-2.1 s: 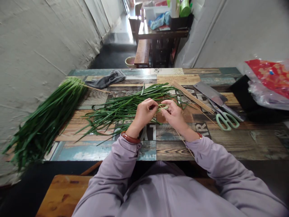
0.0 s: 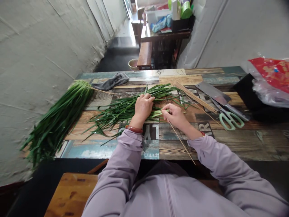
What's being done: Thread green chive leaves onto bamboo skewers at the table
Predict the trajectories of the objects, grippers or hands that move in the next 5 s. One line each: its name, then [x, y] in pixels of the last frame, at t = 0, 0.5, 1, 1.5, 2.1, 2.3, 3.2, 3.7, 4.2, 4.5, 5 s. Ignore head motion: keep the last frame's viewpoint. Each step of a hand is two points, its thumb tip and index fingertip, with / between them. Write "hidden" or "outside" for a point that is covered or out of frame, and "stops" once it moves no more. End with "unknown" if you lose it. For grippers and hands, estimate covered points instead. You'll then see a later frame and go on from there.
bamboo skewer: [179, 138] [179, 135] [182, 134] [181, 133] [182, 134] [182, 134] [181, 134] [180, 132] [180, 133] [180, 133] [182, 136]
small bunch of green chives: [156, 113] [158, 111] [160, 111] [160, 111] [160, 111] [160, 111] [161, 112] [163, 107] [159, 109] [159, 108] [164, 110]
green chive leaf: hidden [158, 100] [160, 104] [161, 104] [161, 104] [161, 104] [162, 107] [162, 105] hidden hidden hidden
left hand: [152, 103]/[155, 100] [154, 102]/[157, 102] [158, 104]/[160, 106] [160, 105]/[162, 106] [161, 105]/[162, 107] [161, 105]/[163, 107] [162, 108]/[163, 112] [163, 110]/[163, 112] [161, 110]/[160, 111] stops
right hand: [162, 111]/[163, 112] [163, 107]/[164, 109] [164, 107]/[164, 108] [164, 107]/[162, 107] [164, 107]/[163, 107] [164, 107]/[163, 107] [164, 107]/[167, 104] [169, 102]/[165, 103] [163, 103]/[163, 108] [163, 103]/[164, 109] [162, 106]/[164, 113]

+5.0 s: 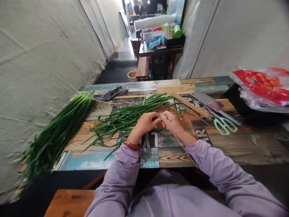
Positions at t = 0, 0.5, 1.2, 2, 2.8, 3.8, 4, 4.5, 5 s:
small bunch of green chives: [163, 118] [155, 122] [155, 120] [157, 119] [158, 120] [159, 117] stops
green chive leaf: hidden hidden [153, 111] [151, 108] [157, 111] stops
left hand: [159, 118]/[159, 119] [151, 112]/[152, 110] [149, 111]/[151, 112] [147, 105]/[151, 105] [156, 112]/[158, 113] stops

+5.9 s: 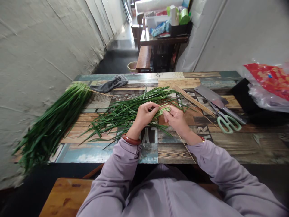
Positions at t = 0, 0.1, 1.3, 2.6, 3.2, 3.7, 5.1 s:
bamboo skewer: [181, 137] [181, 137] [180, 137] [175, 135] [172, 137] [173, 135] [175, 135]
left hand: [158, 108]/[160, 109] [158, 108]/[160, 109] [161, 110]/[162, 113] [162, 110]/[158, 118] [154, 104]/[156, 105] [153, 100]/[154, 97] [155, 101]/[154, 101]
right hand: [162, 110]/[161, 111] [162, 110]/[160, 110] [162, 110]/[163, 106] [161, 112]/[161, 119] [161, 108]/[161, 109] stops

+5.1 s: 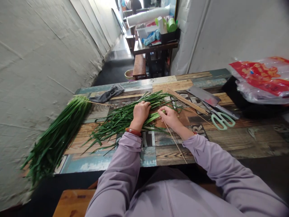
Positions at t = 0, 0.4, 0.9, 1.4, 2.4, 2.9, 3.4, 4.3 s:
green chive leaf: [151, 104] [151, 105] [153, 108] [155, 109] [155, 110] [155, 111] [157, 112] hidden
left hand: [150, 106]/[150, 106] [147, 108]/[149, 107] [152, 109]/[154, 109] [153, 110]/[155, 112] [153, 111]/[155, 112] [154, 113]/[156, 115] [157, 115]/[158, 116] [148, 109]/[149, 109]
right hand: [158, 111]/[159, 113] [157, 111]/[158, 112] [157, 112]/[156, 111] [156, 112]/[156, 113] [157, 113]/[159, 105] [157, 114]/[159, 108] [157, 112]/[160, 111] [157, 112]/[158, 114]

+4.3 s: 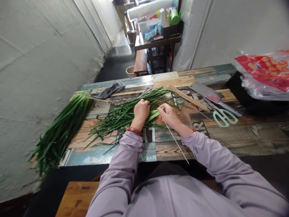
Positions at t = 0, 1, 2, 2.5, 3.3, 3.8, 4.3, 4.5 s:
green chive leaf: [151, 103] [155, 105] [156, 106] stops
left hand: [149, 106]/[150, 106] [153, 107]/[155, 106] [154, 107]/[157, 109] stops

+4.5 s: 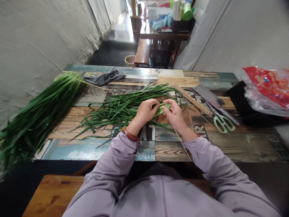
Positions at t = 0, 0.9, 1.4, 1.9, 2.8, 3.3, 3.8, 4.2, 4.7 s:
bamboo skewer: [177, 134] [175, 128] [173, 128] [172, 128] [172, 128] [171, 128] [171, 128] [168, 133] [167, 133]
small bunch of green chives: [160, 110] [161, 107] [159, 104] [158, 104] [160, 106] [160, 105] [160, 106] [155, 110] [153, 109]
left hand: [158, 105]/[160, 108] [159, 103]/[159, 108] [158, 103]/[156, 106] [157, 102]/[156, 107] [159, 105]/[154, 112] [158, 104]/[154, 111] [159, 105]/[156, 111] [155, 102]/[156, 103] [158, 88]/[159, 89]
right hand: [162, 107]/[164, 103] [169, 102]/[164, 102] [162, 108]/[159, 113] [161, 109]/[159, 114] [160, 108]/[160, 115] [160, 108]/[159, 115] [161, 105]/[161, 111] [160, 103]/[160, 107] [162, 103]/[160, 106]

